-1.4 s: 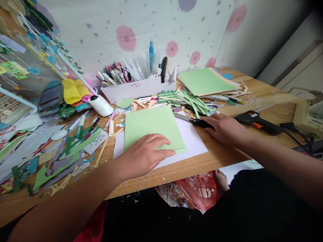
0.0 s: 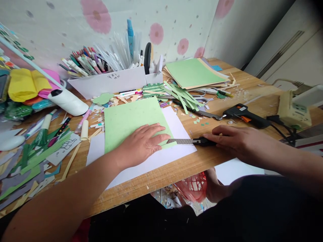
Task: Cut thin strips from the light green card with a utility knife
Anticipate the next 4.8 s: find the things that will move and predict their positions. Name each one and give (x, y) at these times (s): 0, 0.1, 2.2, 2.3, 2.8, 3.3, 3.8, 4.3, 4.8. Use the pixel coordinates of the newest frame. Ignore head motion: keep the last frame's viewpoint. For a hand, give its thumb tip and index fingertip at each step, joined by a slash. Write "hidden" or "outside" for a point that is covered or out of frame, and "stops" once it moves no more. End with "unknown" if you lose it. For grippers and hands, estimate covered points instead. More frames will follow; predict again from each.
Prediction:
black utility knife: (202, 141) (202, 142) (198, 154) (197, 155) (187, 157) (177, 160) (165, 164) (145, 171) (132, 177)
left hand: (160, 146)/(167, 139) (161, 146)/(171, 142) (160, 147)/(174, 144) (160, 147)/(174, 144) (161, 147)/(174, 144) (161, 146)/(174, 144) (160, 149)/(173, 145) (161, 149)/(173, 145) (160, 147)/(174, 139)
right hand: (221, 142)/(202, 137) (222, 142)/(203, 138) (228, 166)/(204, 156) (227, 167)/(202, 156) unknown

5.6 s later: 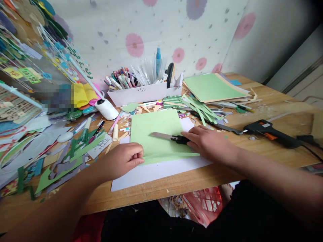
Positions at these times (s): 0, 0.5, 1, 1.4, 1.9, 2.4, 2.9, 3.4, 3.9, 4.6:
black utility knife: (180, 139) (187, 140) (187, 140) (181, 136) (192, 128) stops
thin light green card strip: (171, 156) (176, 128) (193, 107) hidden hidden hidden hidden hidden hidden hidden
left hand: (143, 159)/(136, 162) (162, 137)/(157, 141) (153, 147)/(150, 144) (157, 164)/(156, 157) (158, 160)/(154, 163) (164, 159)/(159, 160) (163, 153)/(157, 159) (163, 153)/(160, 159) (163, 153)/(157, 159) (164, 153)/(156, 158)
right hand: (190, 140)/(183, 133) (191, 130)/(186, 123) (199, 113)/(201, 115) (187, 140)/(178, 131) (174, 162)/(175, 158) (176, 152)/(181, 157) (177, 152)/(182, 153) (179, 161)/(170, 155) (184, 162)/(176, 155) (181, 170)/(172, 152)

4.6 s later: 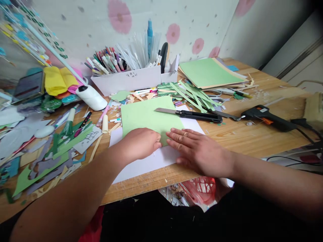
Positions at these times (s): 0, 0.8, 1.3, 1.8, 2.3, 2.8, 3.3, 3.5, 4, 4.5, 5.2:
light green card sheet: (151, 122) (150, 125) (150, 125) (150, 125) (150, 125) (155, 129) stops
left hand: (160, 143)/(152, 149) (127, 151)/(117, 157) (189, 188)/(172, 149) (161, 193)/(149, 153) (130, 177)/(129, 160) (141, 158)/(139, 163) (142, 156)/(138, 160) (141, 155)/(137, 158) (141, 153)/(136, 157) (122, 154)/(121, 153) (160, 194)/(148, 157)
right hand: (179, 159)/(169, 142) (175, 167)/(166, 144) (175, 169)/(165, 145) (177, 170)/(166, 145) (175, 165)/(166, 146) (164, 155)/(168, 151) (163, 150)/(169, 150) (164, 151)/(169, 151) (166, 154)/(146, 158) (164, 156)/(147, 158) (168, 165)/(153, 154)

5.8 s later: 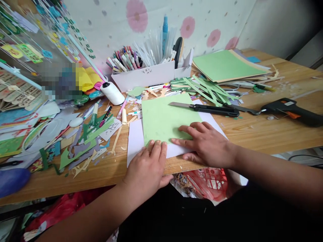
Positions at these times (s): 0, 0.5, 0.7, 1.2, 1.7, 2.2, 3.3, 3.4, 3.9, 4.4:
black utility knife: (204, 108) (204, 108) (204, 108) (204, 108) (204, 108) (204, 108) (213, 105) (223, 112) (231, 131) (232, 134)
left hand: (166, 173)/(165, 144) (165, 171)/(165, 144) (165, 169)/(167, 146) (165, 168)/(165, 144) (154, 170)/(154, 149) (137, 166)/(144, 152) (186, 137)/(192, 130) (184, 137)/(191, 129) (183, 138)/(191, 124) (182, 137)/(196, 135)
right hand: (183, 157)/(172, 140) (194, 165)/(187, 132) (182, 187)/(173, 145) (199, 177)/(194, 141) (209, 172)/(204, 139) (221, 153)/(206, 136) (230, 111)/(220, 103) (242, 116)/(228, 106) (256, 136)/(237, 126) (261, 137)/(238, 130)

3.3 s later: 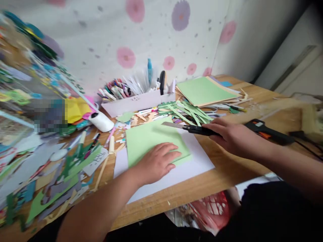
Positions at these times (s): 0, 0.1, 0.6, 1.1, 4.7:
black utility knife: (197, 130) (206, 138) (217, 156) (218, 159) hidden
smartphone: (50, 116) (50, 116) hidden hidden (101, 134)
left hand: (174, 165)/(180, 157) (173, 165)/(179, 156) (172, 167)/(179, 151) (172, 165)/(184, 162) (101, 148)/(79, 136)
right hand: (212, 136)/(203, 128) (223, 142)/(209, 132) (239, 161)/(221, 151) (243, 162)/(222, 155) unknown

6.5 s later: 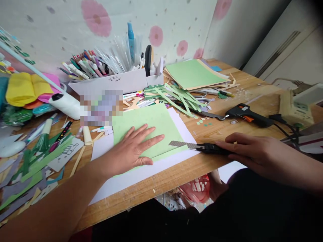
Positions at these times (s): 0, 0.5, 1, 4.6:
black utility knife: (208, 148) (211, 156) (200, 160) (178, 175)
left hand: (154, 162)/(162, 138) (154, 160)/(163, 141) (156, 161)/(165, 142) (132, 173)/(154, 164)
right hand: (232, 154)/(214, 143) (236, 161)/(216, 150) (228, 168)/(206, 156) (206, 180)/(181, 173)

